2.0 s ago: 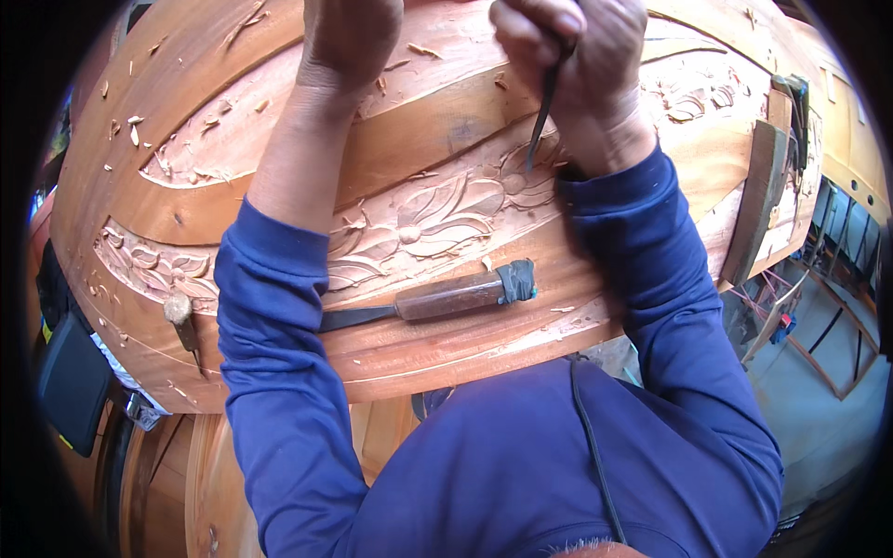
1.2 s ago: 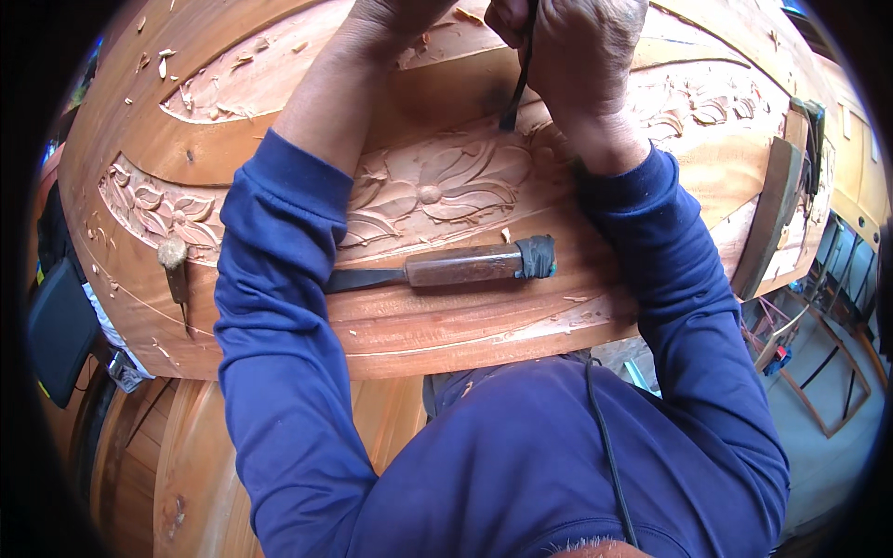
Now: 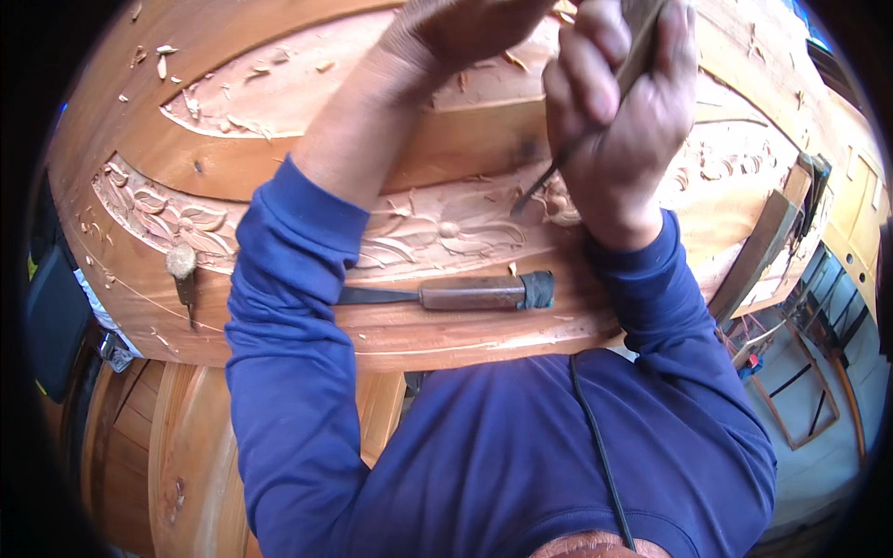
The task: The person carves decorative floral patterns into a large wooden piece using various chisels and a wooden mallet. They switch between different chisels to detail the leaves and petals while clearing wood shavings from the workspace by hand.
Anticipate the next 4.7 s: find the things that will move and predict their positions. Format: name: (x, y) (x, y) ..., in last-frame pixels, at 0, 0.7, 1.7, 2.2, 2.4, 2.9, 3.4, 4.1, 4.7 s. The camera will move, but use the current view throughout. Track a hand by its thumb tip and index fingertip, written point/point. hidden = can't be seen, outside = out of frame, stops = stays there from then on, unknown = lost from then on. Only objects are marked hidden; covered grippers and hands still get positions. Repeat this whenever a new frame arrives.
narrow chisel with plain wooden handle: (614, 91) (670, 151) (644, 301) (658, 287) (659, 316) (318, 276) (363, 165) (374, 154) (391, 134)
dark wooden block mallet: (756, 255) (756, 255) (756, 255) (756, 255) (756, 255) (756, 255) (766, 237) (785, 230) (182, 155)
right hand: outside (832, 141)/(765, 13) (623, 309)/(656, 302) (640, 299)/(669, 286) (637, 323)/(669, 311) (735, 260)/(775, 258) (742, 265)/(775, 257) unknown

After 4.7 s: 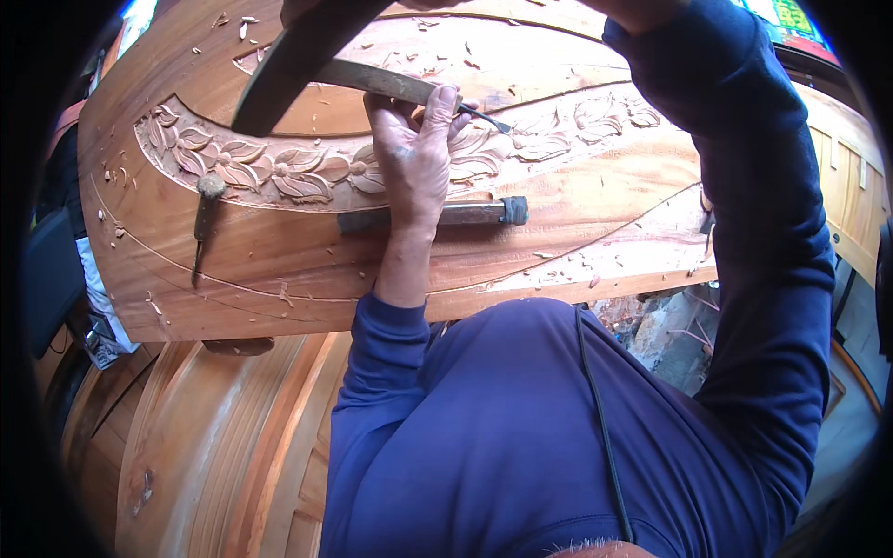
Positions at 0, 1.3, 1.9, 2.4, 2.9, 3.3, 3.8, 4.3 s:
narrow chisel with plain wooden handle: (402, 88) (388, 100) (415, 77) (383, 101) (403, 91) (404, 101) (489, 194) (374, 204)
dark wooden block mallet: (314, 35) outside (330, 14) outside outside (310, 12) (333, 36) (654, 142)
left hand: (452, 84)/(432, 76) (421, 95)/(396, 84) (455, 80)/(434, 65) (427, 99)/(404, 84) (445, 95)/(428, 80) (456, 104)/(426, 87) (530, 197)/(511, 173) (397, 231)/(355, 165)

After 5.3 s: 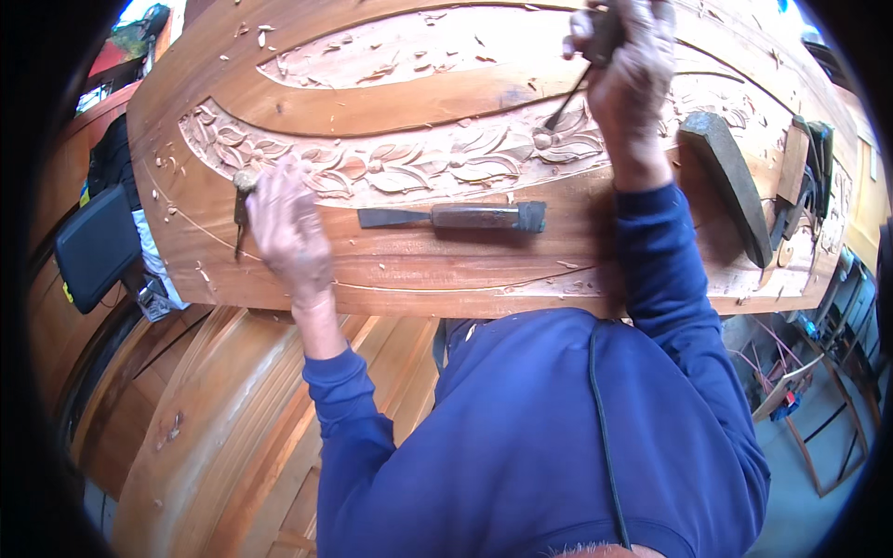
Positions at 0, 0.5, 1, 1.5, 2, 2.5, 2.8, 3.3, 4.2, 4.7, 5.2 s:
narrow chisel with plain wooden handle: (597, 49) (546, 59) (535, 66) (520, 101) (513, 102) (544, 66) (500, 79) (573, 72) (508, 53) (507, 57) (493, 65)
left hand: (322, 192)/(312, 164) (289, 210)/(257, 185) (284, 214)/(253, 188) (278, 221)/(249, 190) (277, 218)/(249, 189) (277, 221)/(248, 193) (276, 219)/(250, 191) stops

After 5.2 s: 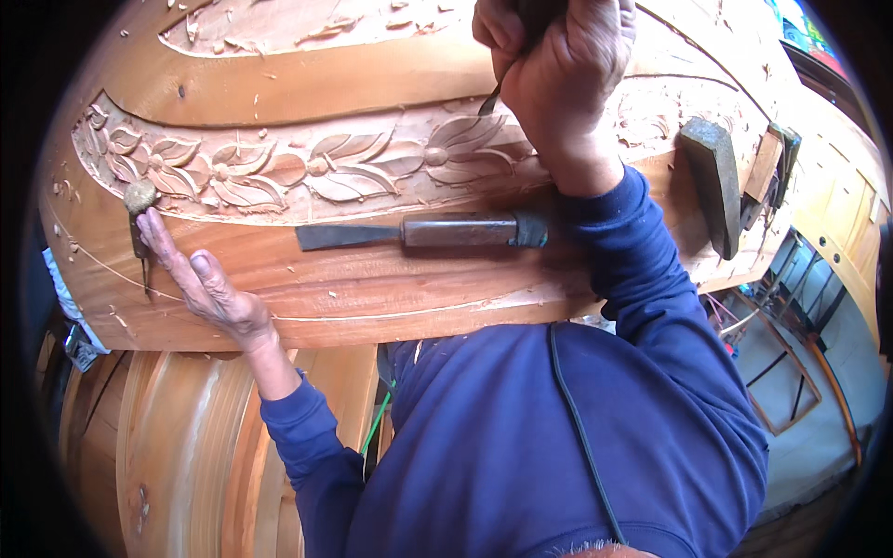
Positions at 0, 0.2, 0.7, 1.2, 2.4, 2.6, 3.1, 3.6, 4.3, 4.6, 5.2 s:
narrow chisel with plain wooden handle: (530, 35) (565, 27) (517, 22) (538, 15) (726, 190) (707, 245) (666, 298) (643, 345) (399, 193) (419, 203) (427, 201)
wide chisel with teal-wrapped handle: (424, 232) (424, 232) (424, 232) (424, 232) (424, 232) (424, 232) (424, 232) (432, 205) outside stops
right hand: outside outside outside outside (733, 191)/(756, 158) (697, 247)/(721, 222) (662, 315)/(684, 302) (637, 360)/(663, 351) (314, 304)/(368, 231) (323, 293)/(397, 227) (329, 281)/(405, 227)

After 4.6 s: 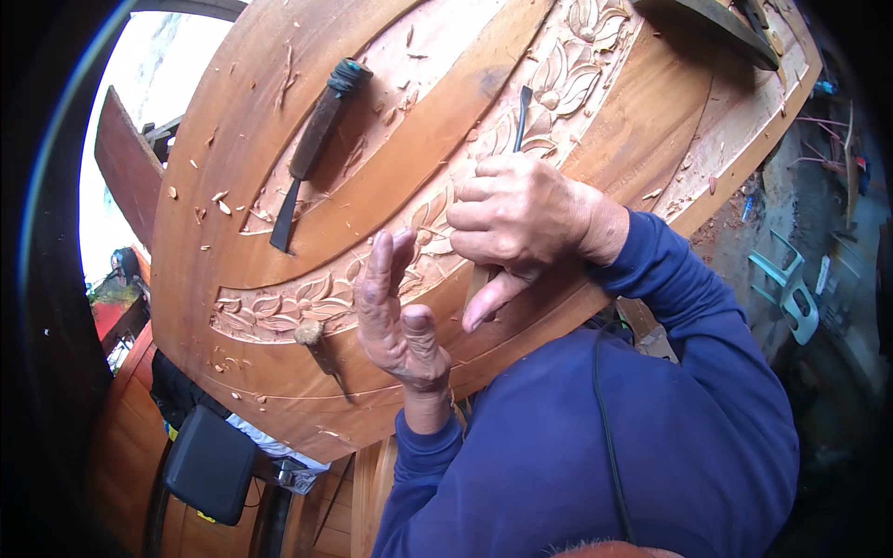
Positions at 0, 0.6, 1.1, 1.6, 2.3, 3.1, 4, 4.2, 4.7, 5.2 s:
narrow chisel with plain wooden handle: (500, 216) (502, 211) (497, 207) (487, 201) (488, 176) (464, 158) (522, 199) (484, 201) (553, 267) (561, 217)
left hand: (415, 314)/(371, 236) (431, 401)/(364, 244) (403, 403)/(357, 266) (374, 405)/(299, 285) (316, 423)/(236, 252) (304, 272)/(292, 93) (346, 236)/(394, 142) (338, 302)/(402, 202) (509, 196)/(537, 190) (606, 218)/(576, 192)
right hand: (474, 319)/(496, 243) (472, 307)/(501, 238) (458, 295)/(492, 230) (440, 291)/(482, 222) (417, 265)/(483, 199) (396, 210)/(474, 161) (518, 337)/(522, 223) (480, 339)/(462, 242) (550, 359)/(574, 289) (579, 252)/(564, 219)

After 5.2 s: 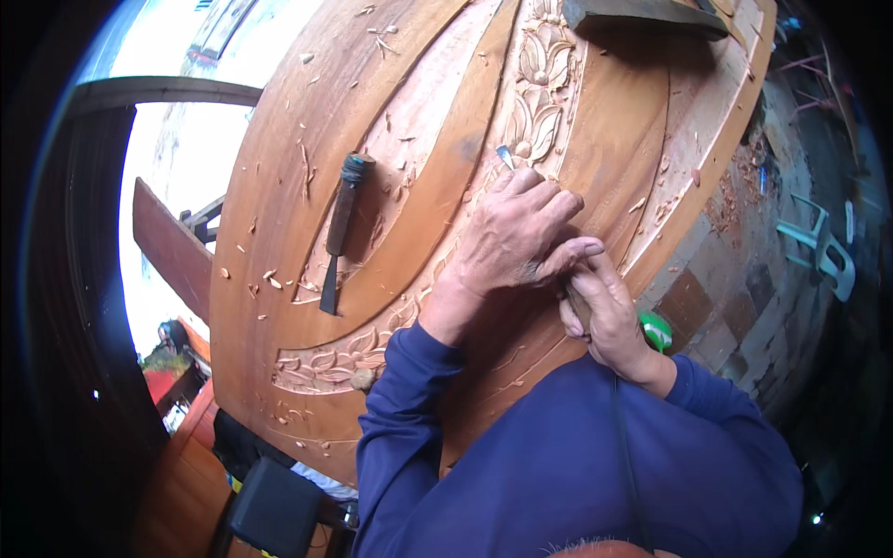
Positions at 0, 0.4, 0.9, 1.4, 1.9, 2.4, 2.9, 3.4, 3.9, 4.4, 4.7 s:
narrow chisel with plain wooden handle: (555, 248) (519, 260) (491, 247) (481, 242) (496, 218) (497, 218) (496, 219) (487, 219) (508, 217) (526, 204) (525, 214)
left hand: (592, 240)/(563, 224) (563, 197)/(546, 224) (537, 176)/(529, 201) (534, 180)/(510, 211) (545, 164)/(528, 180) (548, 160)/(520, 177) (544, 156)/(517, 181) (539, 152)/(517, 185) (555, 151)/(523, 175) (562, 145)/(535, 174) (564, 159)/(549, 176)
right hand: (577, 275)/(560, 248) (531, 263)/(528, 222) (501, 244)/(499, 206) (493, 243)/(490, 214) (516, 218)/(503, 192) (518, 214)/(493, 209) (519, 218)/(507, 187) (510, 220)/(502, 183) (536, 216)/(525, 179) (549, 206)/(536, 181) (550, 217)/(541, 180)

